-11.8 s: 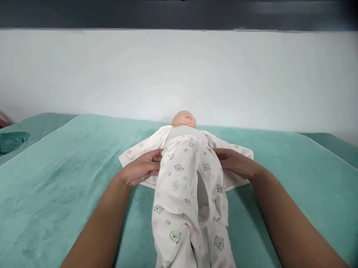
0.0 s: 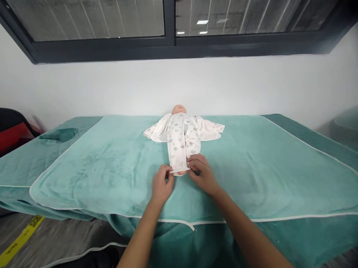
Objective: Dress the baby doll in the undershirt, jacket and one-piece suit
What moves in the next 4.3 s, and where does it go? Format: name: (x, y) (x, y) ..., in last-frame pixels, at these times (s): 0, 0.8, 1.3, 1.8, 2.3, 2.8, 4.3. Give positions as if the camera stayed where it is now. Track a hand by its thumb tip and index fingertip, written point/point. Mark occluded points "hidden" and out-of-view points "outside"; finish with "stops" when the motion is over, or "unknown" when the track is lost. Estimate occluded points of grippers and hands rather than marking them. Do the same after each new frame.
left hand: (171, 173)/(173, 174) (195, 172)/(194, 160) (194, 170)/(192, 165) (186, 171)/(189, 171) (184, 173)/(189, 172) (182, 169)/(185, 166) (170, 142)/(169, 139)
right hand: (190, 169)/(188, 170) (199, 166)/(197, 165) (198, 169)/(194, 168) (198, 172)/(193, 171) (196, 174)/(193, 174) (200, 164)/(202, 169) (196, 141)/(193, 142)

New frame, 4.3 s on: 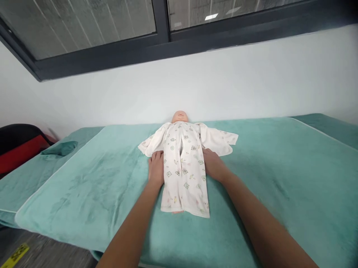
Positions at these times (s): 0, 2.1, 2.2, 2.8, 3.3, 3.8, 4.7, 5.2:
white printed baby jacket: (161, 136) (159, 145) (158, 145) (164, 142) (179, 139) (183, 146) stops
left hand: (167, 160)/(167, 156) (143, 152)/(143, 153) (143, 152)/(142, 154) (144, 148)/(145, 152) (186, 139)/(187, 147) (176, 121)/(177, 124) (175, 121)/(179, 121) (176, 119)/(179, 121)

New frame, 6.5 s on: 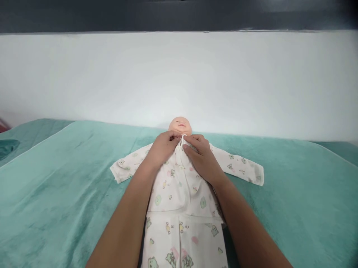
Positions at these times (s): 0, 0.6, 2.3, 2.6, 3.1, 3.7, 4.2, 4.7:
left hand: (181, 139)/(186, 140) (184, 136)/(184, 138) (180, 137)/(184, 140) (182, 139)/(183, 142) (180, 134)/(179, 138) (177, 135)/(178, 139) (178, 145)/(178, 155) (179, 151)/(182, 155)
right hand: (186, 146)/(180, 141) (186, 145)/(182, 140) (189, 145)/(182, 143) (190, 145)/(185, 143) (191, 146)/(185, 144) (188, 145)/(186, 143) (182, 153)/(188, 161) (181, 156)/(187, 161)

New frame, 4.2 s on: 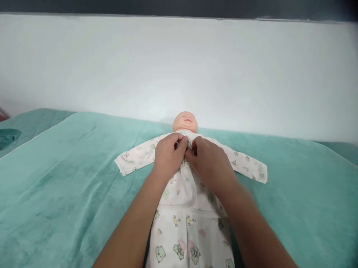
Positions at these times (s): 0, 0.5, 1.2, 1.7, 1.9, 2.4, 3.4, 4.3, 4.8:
left hand: (186, 139)/(185, 149) (187, 146)/(189, 150) (192, 142)/(190, 145) (194, 141)/(191, 141) (194, 145)/(191, 141) (188, 142)/(187, 140) (185, 164)/(182, 163) (192, 164)/(189, 160) (193, 162)/(189, 156)
right hand: (189, 148)/(195, 155) (188, 151)/(194, 156) (193, 147)/(194, 147) (190, 153)/(190, 147) (188, 155)/(191, 148) (193, 142)/(197, 150) (191, 177)/(196, 177) (189, 160)/(199, 170) (191, 155)/(198, 167)

